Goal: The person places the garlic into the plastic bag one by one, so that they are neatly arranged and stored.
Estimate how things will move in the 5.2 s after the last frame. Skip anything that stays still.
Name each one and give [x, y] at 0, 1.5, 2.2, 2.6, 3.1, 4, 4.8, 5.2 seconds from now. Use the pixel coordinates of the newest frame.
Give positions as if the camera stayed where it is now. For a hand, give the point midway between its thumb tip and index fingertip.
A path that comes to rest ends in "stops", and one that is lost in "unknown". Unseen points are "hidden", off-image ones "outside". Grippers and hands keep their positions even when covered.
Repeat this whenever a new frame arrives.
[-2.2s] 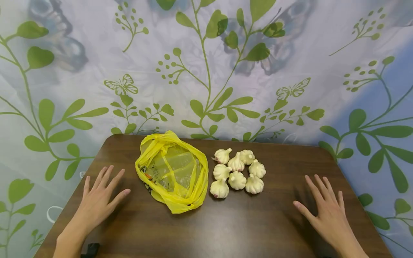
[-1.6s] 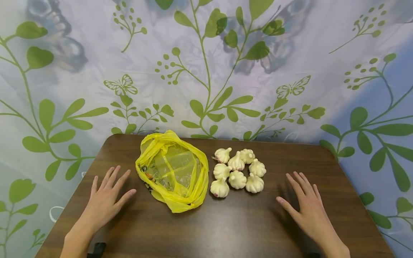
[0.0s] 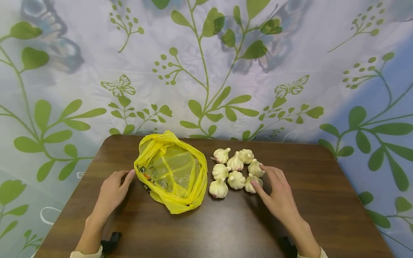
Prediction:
yellow plastic bag: [171, 172] [171, 179] stops
white garlic bulb: [252, 184] [252, 184] [252, 184] [252, 184] [252, 185] [248, 178] [225, 171] [203, 174]
right hand: [259, 175] [257, 179] [251, 176] [251, 177] [252, 177] [249, 169] [223, 162] [200, 166]

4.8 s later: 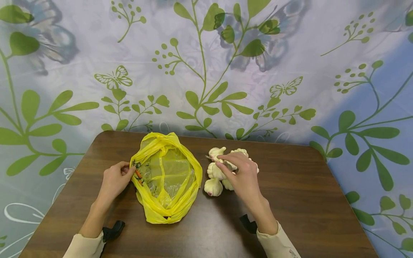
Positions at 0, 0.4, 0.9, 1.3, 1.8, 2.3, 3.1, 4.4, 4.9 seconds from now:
white garlic bulb: [221, 171] [199, 173] [176, 180] [163, 187] [160, 193] [163, 193] [166, 195] stops
right hand: [220, 162] [197, 165] [172, 172] [158, 178] [155, 186] [157, 187] [162, 192] [171, 182] [190, 180]

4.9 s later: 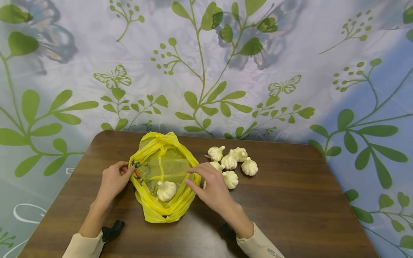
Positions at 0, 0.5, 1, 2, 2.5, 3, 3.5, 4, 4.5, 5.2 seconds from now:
white garlic bulb: [230, 180] [230, 180] [230, 180] [229, 180] [229, 179] [230, 177] [227, 174] [218, 170] [199, 167] [175, 165]
right hand: [189, 178] [205, 175] [224, 173] [226, 175] [228, 173] [229, 171] [227, 168] [218, 164] [198, 160] [172, 159]

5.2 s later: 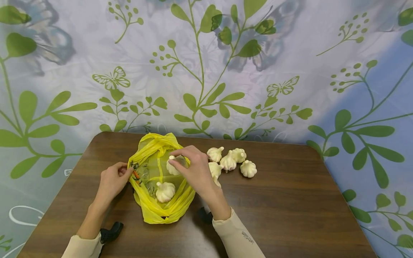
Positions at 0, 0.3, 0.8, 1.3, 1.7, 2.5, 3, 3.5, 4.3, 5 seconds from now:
white garlic bulb: [174, 166] [163, 168] [151, 175] [147, 179] [148, 184] stops
right hand: [172, 159] [160, 161] [146, 168] [143, 173] [143, 180] [142, 179] [150, 175] [166, 176] [204, 174] [218, 171]

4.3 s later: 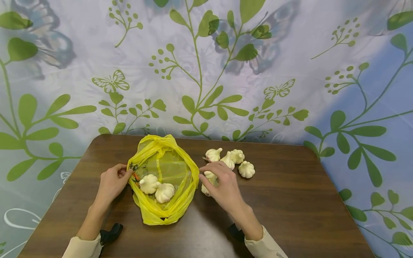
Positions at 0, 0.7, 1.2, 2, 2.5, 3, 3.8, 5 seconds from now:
white garlic bulb: [207, 188] [207, 188] [210, 188] [209, 186] [198, 177] [185, 168] [162, 166] [143, 169]
right hand: [202, 175] [216, 172] [215, 178] [213, 178] [203, 168] [190, 160] [164, 157] [140, 162]

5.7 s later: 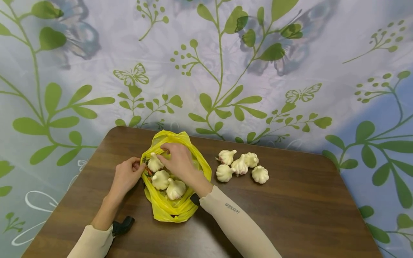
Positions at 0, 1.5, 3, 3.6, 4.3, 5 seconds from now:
white garlic bulb: [224, 173] [224, 173] [224, 173] [225, 174] [225, 171] [210, 163]
right hand: [161, 153] [191, 159] [233, 165] [232, 170] [233, 167] [218, 160]

